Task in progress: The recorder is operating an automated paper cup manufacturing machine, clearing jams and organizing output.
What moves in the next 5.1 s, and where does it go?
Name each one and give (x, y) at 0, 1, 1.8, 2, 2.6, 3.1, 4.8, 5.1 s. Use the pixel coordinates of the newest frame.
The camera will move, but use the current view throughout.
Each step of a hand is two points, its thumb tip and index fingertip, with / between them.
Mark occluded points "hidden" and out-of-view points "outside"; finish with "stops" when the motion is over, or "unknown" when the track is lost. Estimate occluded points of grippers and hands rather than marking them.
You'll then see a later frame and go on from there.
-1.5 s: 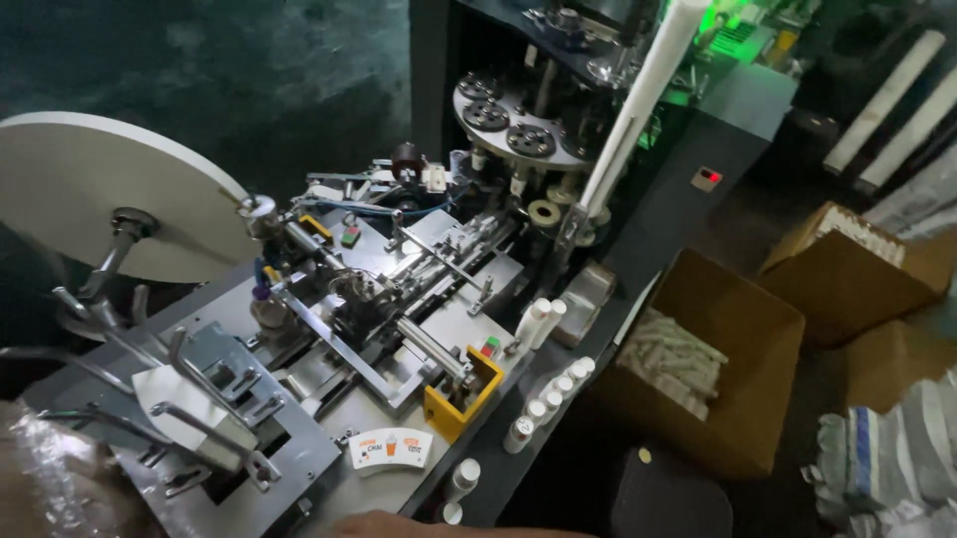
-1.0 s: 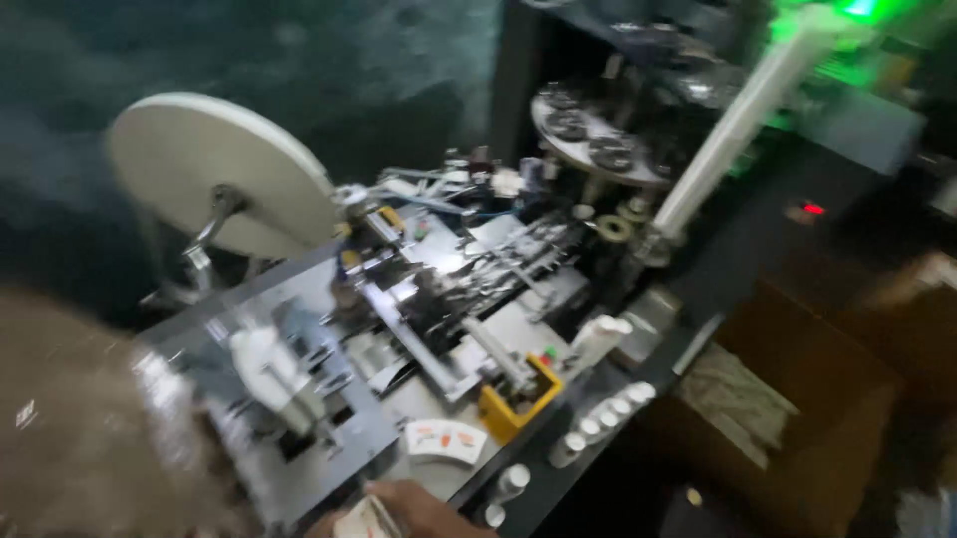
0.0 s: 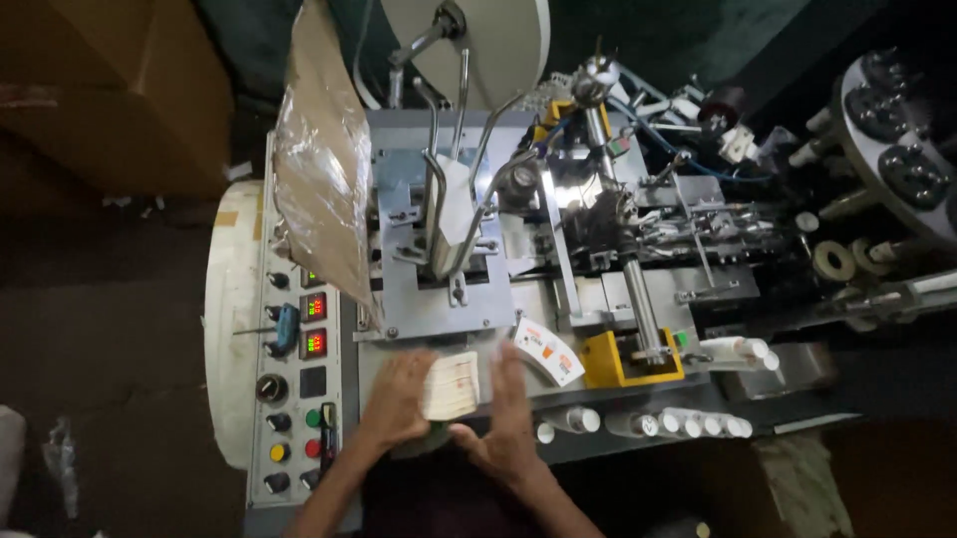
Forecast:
thick stack of paper cup blanks: (450, 384) (558, 107) (450, 185) stops
long stack of nested paper cups: (905, 302) (905, 302) (905, 302) (905, 302) (905, 302) (905, 302) outside outside
left hand: (439, 417)/(435, 354) (449, 145)/(386, 87) (403, 268)/(421, 241) (413, 388)/(436, 389) (468, 432)/(471, 413) unknown
right hand: (445, 430)/(487, 359) (535, 181)/(624, 160) (516, 241)/(518, 221) (484, 244)/(484, 232) (585, 345)/(585, 315) (894, 364)/(893, 353) (933, 289)/(943, 260) outside

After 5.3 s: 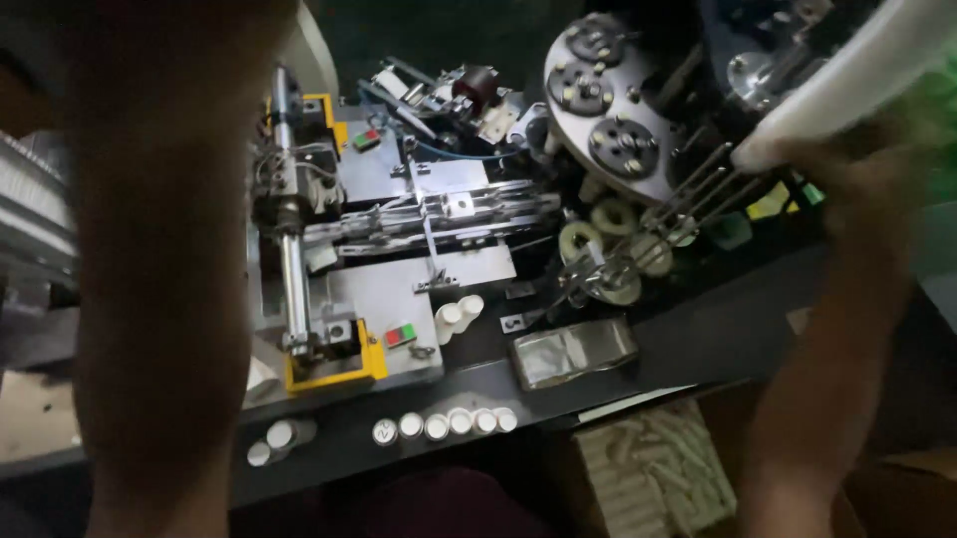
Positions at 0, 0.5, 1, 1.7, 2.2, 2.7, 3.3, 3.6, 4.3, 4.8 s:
long stack of nested paper cups: (855, 78) (674, 266) (644, 316) (551, 305) (515, 303) (525, 303) (562, 314) (501, 334) (496, 342) (496, 342)
left hand: (502, 111)/(480, 3) (503, 382)/(503, 345) (497, 363)/(499, 343) (485, 352)/(474, 332) (486, 360)/(456, 327) (469, 388)/(459, 363) (486, 343)/(499, 316) (485, 346)/(483, 323) (442, 393)/(434, 359) (237, 431)/(232, 413)

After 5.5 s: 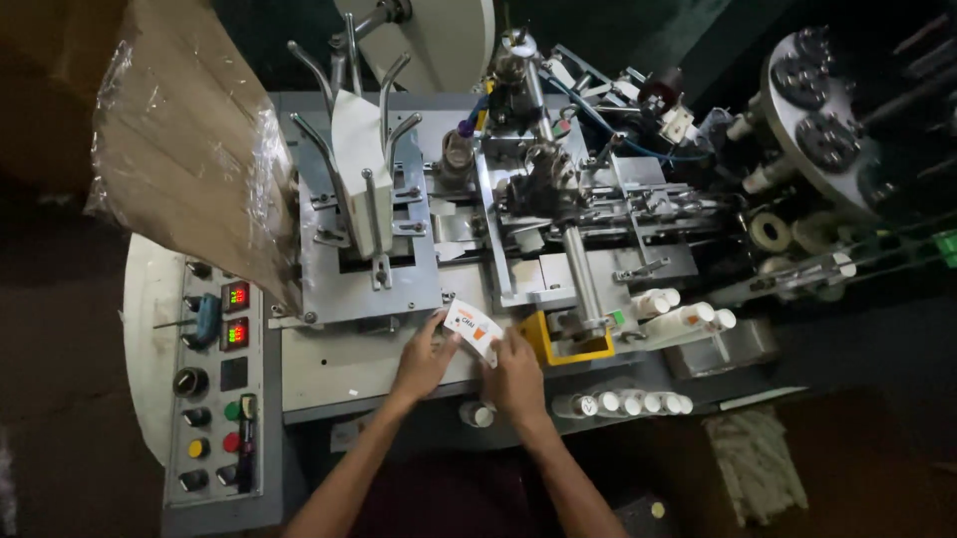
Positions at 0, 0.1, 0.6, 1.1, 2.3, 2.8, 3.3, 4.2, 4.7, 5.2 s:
stack of printed fan-shaped cup blanks: (476, 329) (474, 329) (445, 362) (415, 363) (394, 356) (385, 374) (429, 361) (383, 373) (451, 335) (405, 353)
left hand: (456, 338)/(444, 314) (446, 344)/(433, 321) (438, 384)/(423, 323) (420, 383)/(419, 344) (382, 373)/(375, 336) (378, 375)/(367, 343) (420, 386)/(405, 329) (377, 369)/(359, 324) (411, 373)/(402, 333) (409, 373)/(410, 345)
right hand: (483, 364)/(494, 342) (482, 363)/(494, 342) (458, 398)/(462, 354) (423, 403)/(419, 378) (410, 389)/(418, 371) (444, 373)/(448, 351) (450, 393)/(446, 356) (406, 390)/(411, 370) (471, 367)/(477, 340) (417, 391)/(424, 372)

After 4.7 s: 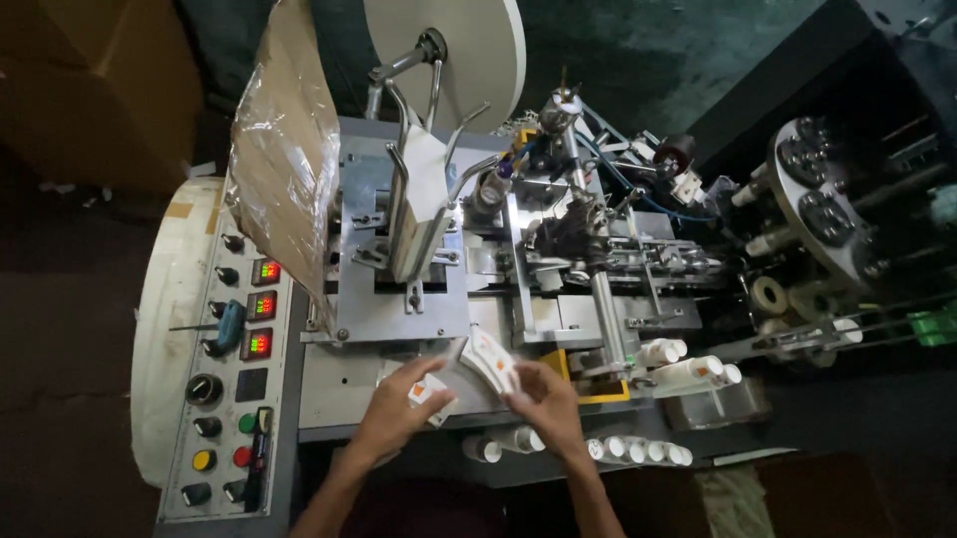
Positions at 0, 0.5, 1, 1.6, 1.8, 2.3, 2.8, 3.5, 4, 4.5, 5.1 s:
stack of printed fan-shaped cup blanks: (481, 363) (436, 377) (400, 389) (423, 377) (406, 389) (408, 383) (450, 378) (402, 386) (416, 385) (444, 375) (389, 376)
left hand: (452, 397)/(443, 357) (454, 396)/(454, 369) (391, 364)/(375, 321) (418, 395)/(408, 346) (387, 404)/(383, 351) (394, 397)/(377, 341) (463, 401)/(453, 338) (406, 380)/(377, 316) (428, 383)/(419, 351) (455, 393)/(454, 352) (384, 346)/(364, 303)
right hand: (503, 396)/(510, 370) (450, 416)/(458, 397) (431, 416)/(433, 397) (432, 415)/(439, 396) (419, 414)/(426, 401) (499, 389)/(508, 374) (461, 424)/(459, 373) (416, 405)/(421, 393) (500, 383)/(507, 367) (449, 424)/(448, 388) (415, 405)/(421, 389)

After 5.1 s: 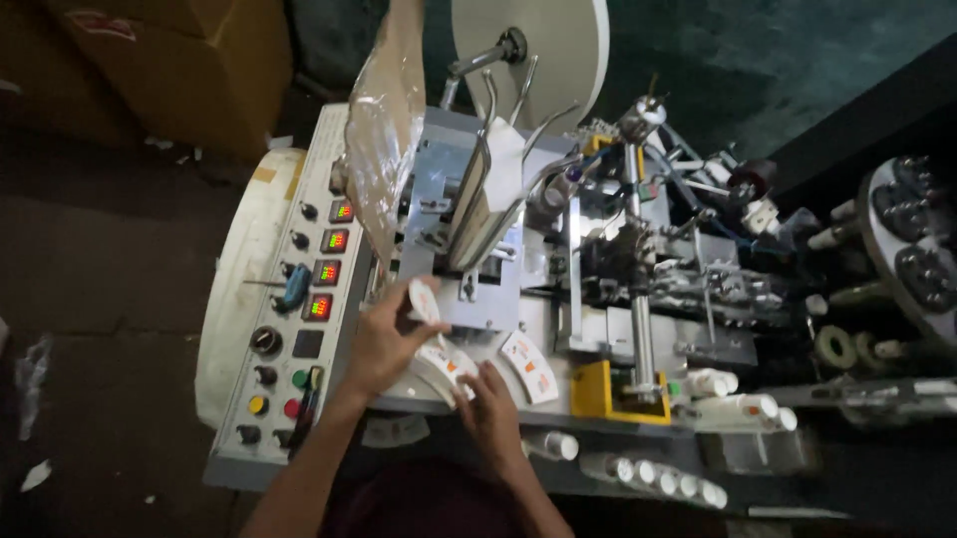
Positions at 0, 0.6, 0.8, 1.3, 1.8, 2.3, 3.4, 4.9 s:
stack of printed fan-shaped cup blanks: (443, 359) (457, 361) (448, 368) (443, 366) (494, 374) (471, 357) (502, 372) (534, 385)
left hand: (447, 328)/(435, 285) (435, 365)/(434, 328) (419, 376)/(413, 327) (410, 364)/(401, 325) (488, 394)/(492, 344) (462, 373)/(461, 317) (509, 394)/(507, 345) (541, 402)/(518, 356)
right hand: (459, 393)/(468, 378) (474, 405)/(486, 382) (466, 401)/(478, 384) (533, 400)/(544, 391) (502, 425)/(508, 373) (471, 397)/(483, 378) (502, 418)/(507, 374) (550, 418)/(556, 382)

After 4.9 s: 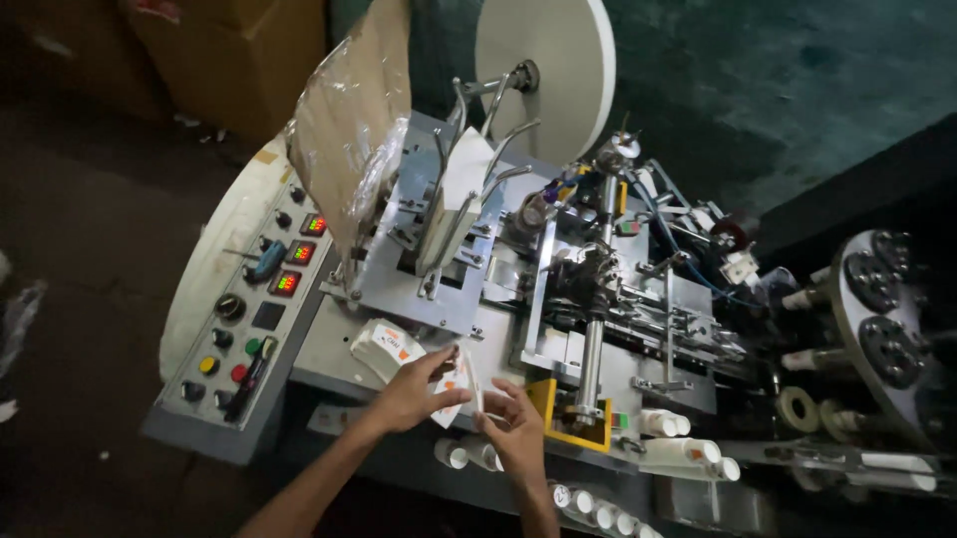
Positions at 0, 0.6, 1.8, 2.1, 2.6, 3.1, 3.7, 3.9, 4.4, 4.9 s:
stack of printed fan-shaped cup blanks: (467, 383) (442, 363) (414, 362) (424, 364) (415, 356) (411, 336) (370, 370) (378, 383) (433, 373) hidden
left hand: (467, 398)/(457, 353) (453, 367)/(457, 350) (420, 360)/(427, 335) (427, 369)/(440, 331) (417, 374)/(433, 326) (398, 348)/(407, 296) (345, 376)/(376, 336) (346, 381)/(373, 341) (402, 399)/(436, 344) (477, 421)/(491, 336)
right hand: (478, 417)/(491, 384) (442, 395)/(459, 394) (496, 417)/(505, 401) (433, 418)/(435, 389) (395, 407)/(408, 368) (404, 382)/(415, 362) (360, 393)/(384, 363) (395, 403)/(403, 360) (423, 398)/(437, 363) (416, 389)/(432, 364)

